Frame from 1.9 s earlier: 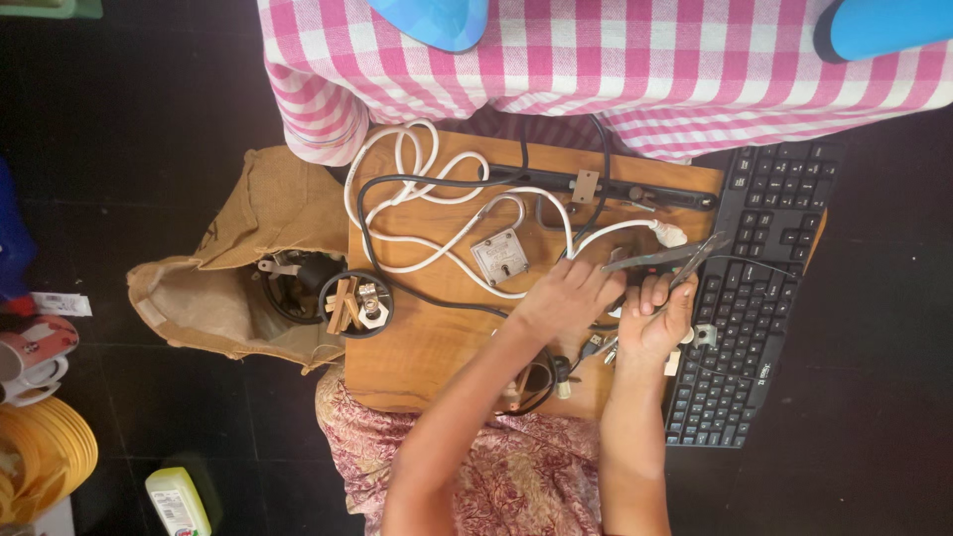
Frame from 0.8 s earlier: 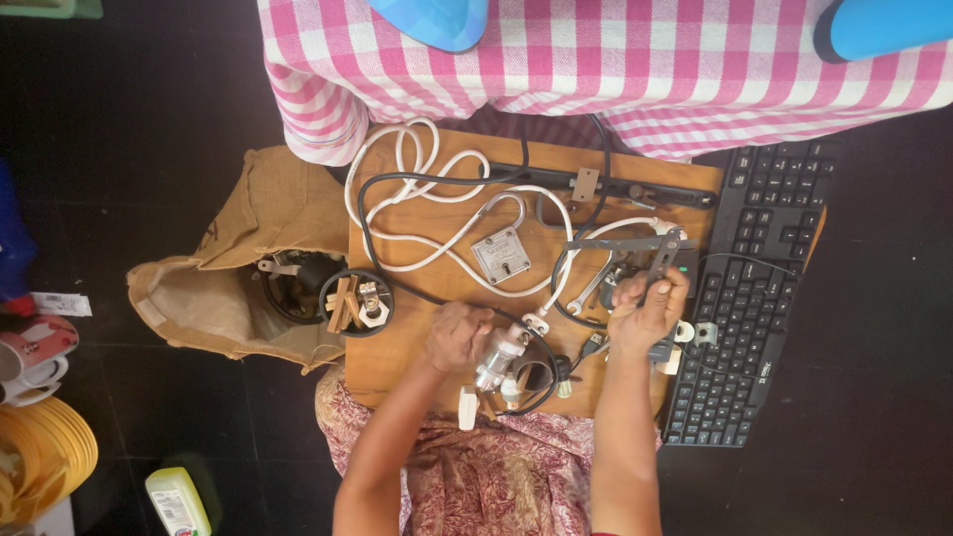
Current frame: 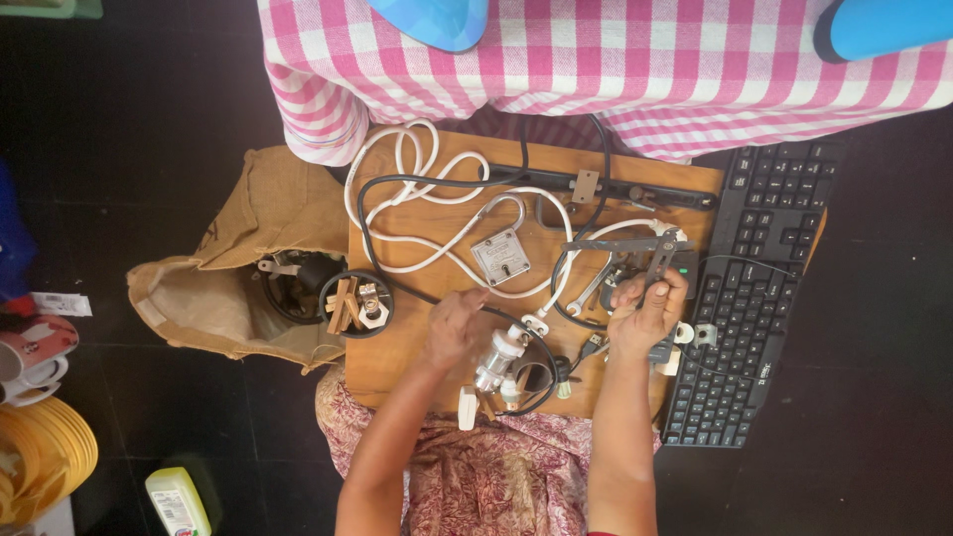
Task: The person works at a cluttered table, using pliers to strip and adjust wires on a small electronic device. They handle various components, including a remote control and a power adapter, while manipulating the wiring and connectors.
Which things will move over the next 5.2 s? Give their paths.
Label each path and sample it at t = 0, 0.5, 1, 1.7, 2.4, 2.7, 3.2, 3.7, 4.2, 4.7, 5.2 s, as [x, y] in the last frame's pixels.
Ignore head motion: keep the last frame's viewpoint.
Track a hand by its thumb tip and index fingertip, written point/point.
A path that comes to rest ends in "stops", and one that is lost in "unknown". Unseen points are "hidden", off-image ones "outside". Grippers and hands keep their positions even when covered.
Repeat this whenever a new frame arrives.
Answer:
metal wire stripper pliers: [661, 249] [661, 248] [661, 248] [660, 248] [687, 258] [691, 260] [686, 253] [688, 253] [682, 250] [679, 251] [690, 253]
left hand: [475, 313]/[483, 290] [471, 314]/[480, 287] [468, 317]/[480, 291] [348, 340]/[343, 325] [375, 324]/[377, 301] [546, 348]/[553, 326] [584, 302]/[583, 292] [594, 312]/[593, 304] [349, 336]/[355, 327] [364, 344]/[373, 318] [590, 351]/[589, 339]
right hand: [664, 290]/[660, 273] [663, 290]/[659, 273] [664, 290]/[658, 274] [665, 287]/[659, 271] [682, 295]/[677, 279] [686, 294]/[679, 280] [683, 291]/[676, 274] [684, 293]/[677, 276] [680, 290]/[674, 274] [678, 289]/[672, 274] [686, 291]/[680, 272]

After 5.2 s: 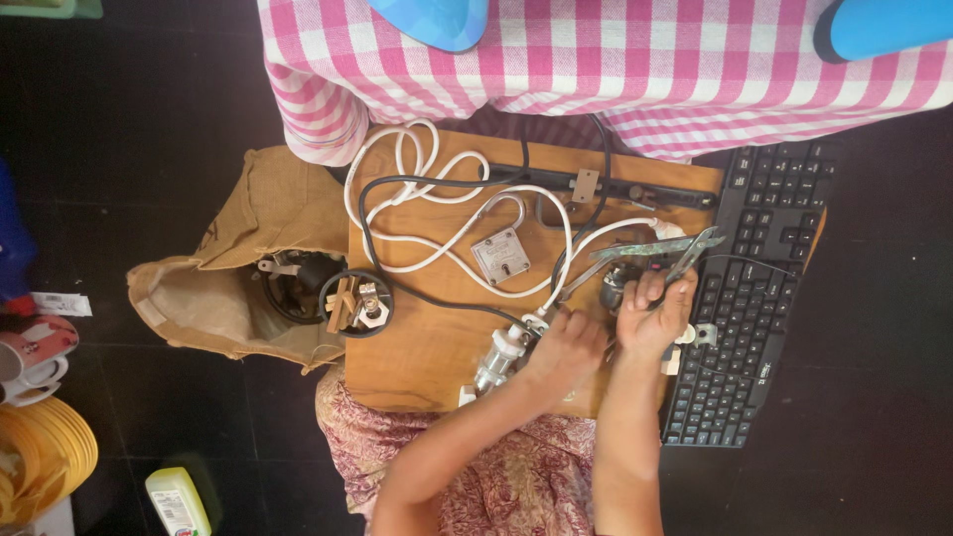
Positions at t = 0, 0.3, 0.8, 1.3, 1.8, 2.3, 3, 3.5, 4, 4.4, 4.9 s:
metal wire stripper pliers: [691, 250] [686, 248] [683, 251] [701, 253] [699, 249] [692, 247] [686, 249] [689, 246] [684, 246] [681, 247] [672, 245]
small rectangular metal plate: [585, 186] [585, 186] [585, 186] [585, 186] [567, 210] [547, 236] hidden hidden hidden hidden hidden
long dark metal bracket: hidden hidden hidden hidden hidden [549, 212] [549, 212] [533, 219] [518, 226] [504, 268] [239, 317]
left hand: [591, 348]/[590, 337] [594, 335]/[593, 329] [591, 330]/[591, 312] [548, 285]/[561, 256] [605, 223]/[598, 169] [511, 272]/[531, 239] [385, 307]/[381, 298] [565, 247]/[564, 207] [545, 256]/[545, 247] [468, 327]/[469, 316] [195, 358]/[202, 366]

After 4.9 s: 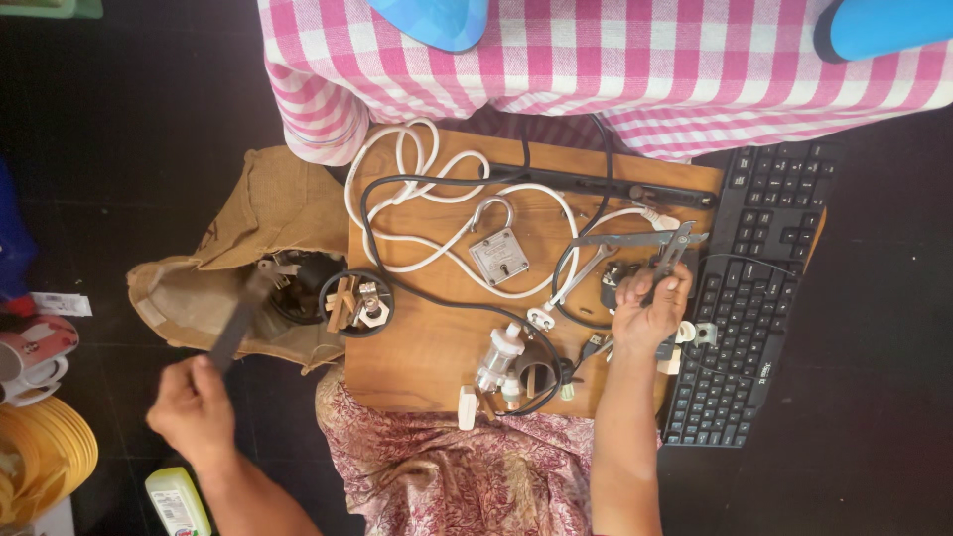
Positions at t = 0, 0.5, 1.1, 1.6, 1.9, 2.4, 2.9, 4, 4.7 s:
left hand: [197, 358]/[205, 366] [290, 301]/[285, 303] [559, 240]/[563, 210] [547, 266]/[550, 247] [381, 331]/[378, 315] [379, 335]/[374, 323] [563, 254]/[570, 222] [552, 261]/[560, 247] [522, 336]/[534, 312]

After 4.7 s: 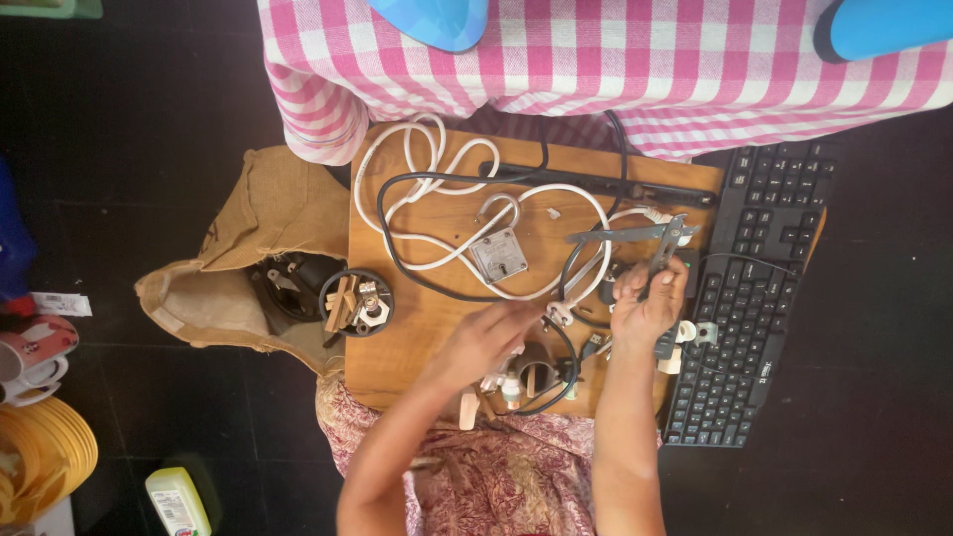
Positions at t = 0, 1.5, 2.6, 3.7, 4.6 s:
metal wire stripper pliers: [666, 238] [675, 240] [711, 264] [738, 258] [740, 257]
left hand: [521, 334]/[533, 310] [468, 365]/[467, 351] [586, 335]/[589, 318] [650, 260]/[653, 245] [632, 215]/[631, 215]
right hand: [671, 277]/[663, 262] [674, 281]/[668, 266] [703, 300]/[693, 286] [724, 297]/[713, 282] [727, 295]/[718, 277]

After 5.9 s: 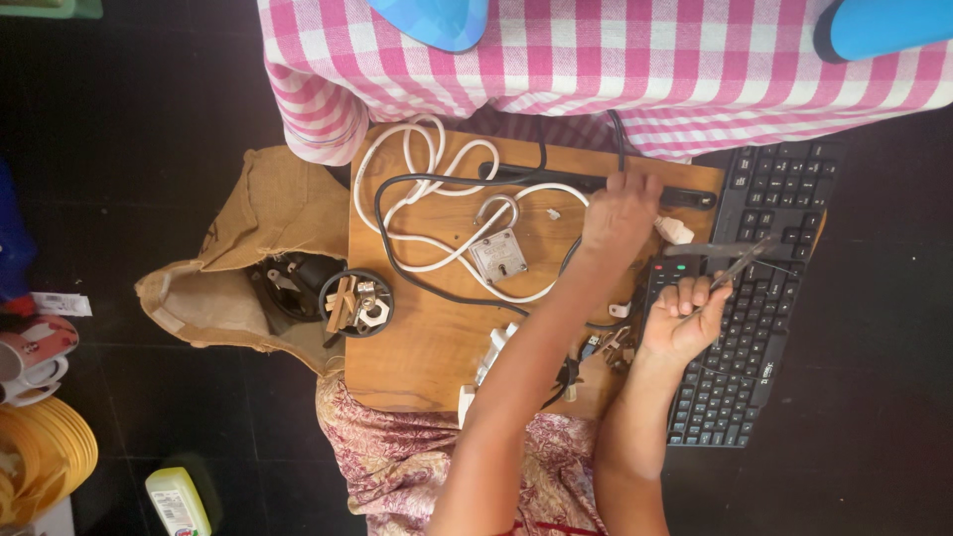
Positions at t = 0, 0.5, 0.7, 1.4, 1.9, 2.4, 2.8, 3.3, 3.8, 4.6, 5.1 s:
left hand: [643, 197]/[644, 191] [640, 198]/[643, 185] [635, 199]/[641, 183] [632, 206]/[641, 183] [617, 202]/[624, 213] [639, 230]/[637, 240] [640, 231]/[628, 241] [628, 218]/[626, 215] [489, 292]/[485, 280] [371, 324]/[370, 314] [380, 318]/[378, 298]

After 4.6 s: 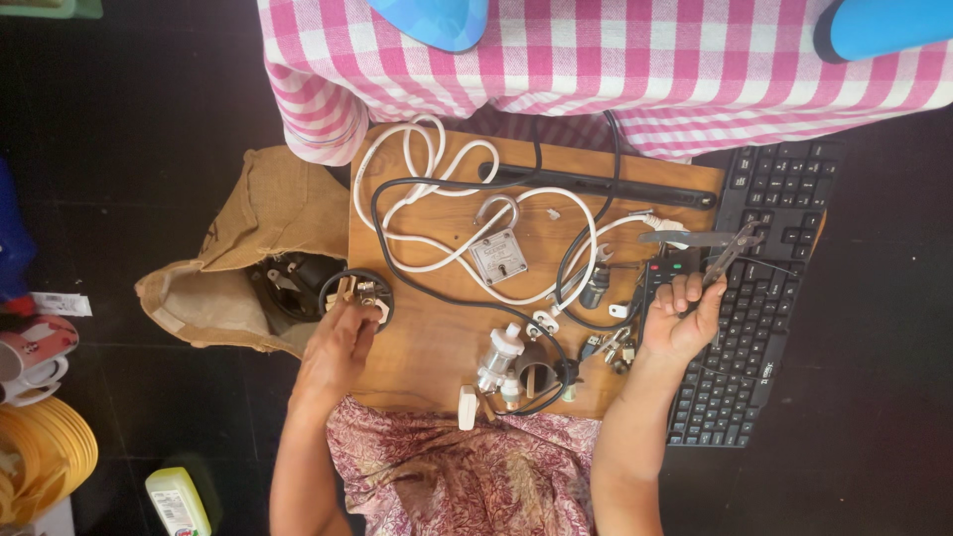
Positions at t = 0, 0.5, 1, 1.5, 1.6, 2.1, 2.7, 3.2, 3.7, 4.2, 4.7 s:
metal wire stripper pliers: [733, 246] [732, 245] [734, 246] [734, 246] [734, 246] [732, 246] [759, 261] [743, 255] [743, 254] [734, 254] [746, 258]
left hand: [372, 324]/[371, 314] [380, 318]/[379, 298] [368, 324]/[375, 321] [367, 322]/[381, 315] [356, 330]/[376, 313] [350, 331]/[340, 325] [452, 331]/[457, 317] [639, 281]/[633, 266] [582, 309]/[586, 288] [346, 323]/[334, 320] [462, 355]/[466, 337]

